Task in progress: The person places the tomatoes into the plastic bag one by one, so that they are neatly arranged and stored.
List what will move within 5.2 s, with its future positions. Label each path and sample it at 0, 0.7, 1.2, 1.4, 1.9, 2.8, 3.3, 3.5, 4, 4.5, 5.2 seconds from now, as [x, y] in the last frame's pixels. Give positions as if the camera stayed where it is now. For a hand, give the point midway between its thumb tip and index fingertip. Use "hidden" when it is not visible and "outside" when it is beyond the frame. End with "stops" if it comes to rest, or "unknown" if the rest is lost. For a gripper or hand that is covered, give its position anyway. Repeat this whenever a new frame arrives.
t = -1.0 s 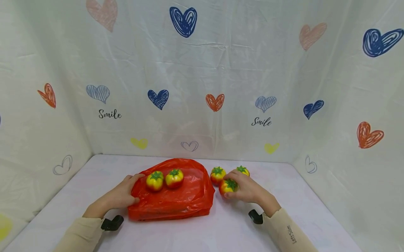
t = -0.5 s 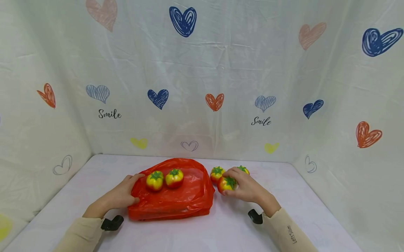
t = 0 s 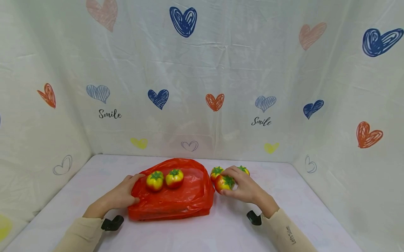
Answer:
yellow-red tomato with green top: [224, 184] [220, 183] [214, 179] [209, 177] [197, 176] [193, 177] stops
right hand: [218, 186] [215, 185] [207, 181] [202, 179] [189, 177] [185, 179] [185, 180] [186, 179] stops

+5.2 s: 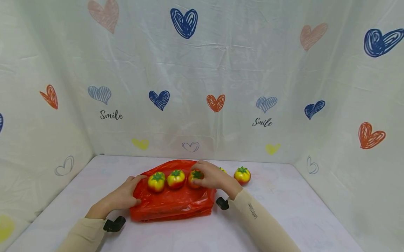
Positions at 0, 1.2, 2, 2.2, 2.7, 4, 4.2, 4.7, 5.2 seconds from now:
right hand: [189, 178] [203, 179] [213, 177] [217, 175] [224, 172] [235, 173] stops

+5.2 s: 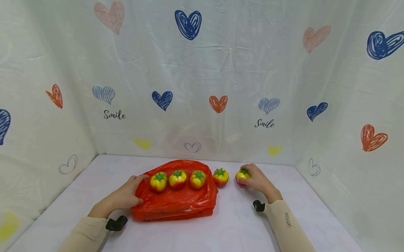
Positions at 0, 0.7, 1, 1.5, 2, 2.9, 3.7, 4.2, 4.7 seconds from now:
yellow-red tomato with green top: [244, 176] [243, 172] [239, 170] [232, 170] [221, 172] [204, 174] [183, 182] [174, 188] [169, 193]
right hand: [239, 176] [237, 171] [233, 170] [225, 171] [216, 174] [197, 176] [175, 184] [165, 191] [160, 195]

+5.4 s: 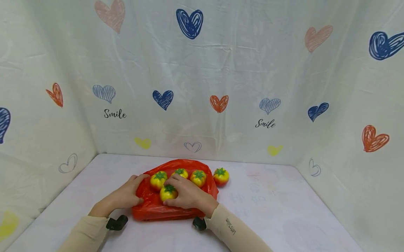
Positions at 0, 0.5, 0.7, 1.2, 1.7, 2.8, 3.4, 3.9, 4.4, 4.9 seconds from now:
right hand: [160, 197] [161, 197] [162, 196] [166, 189] [172, 185] [201, 177] [210, 172] [214, 172] [216, 174] [217, 175]

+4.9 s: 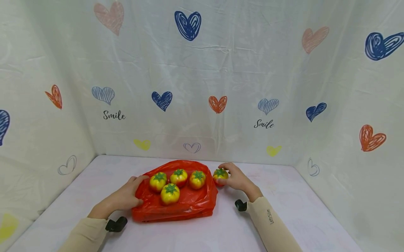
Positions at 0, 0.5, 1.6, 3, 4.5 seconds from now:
yellow-red tomato with green top: [220, 177] [220, 177] [221, 174] [213, 168] [191, 187]
right hand: [216, 176] [216, 177] [217, 174] [208, 170] [185, 190]

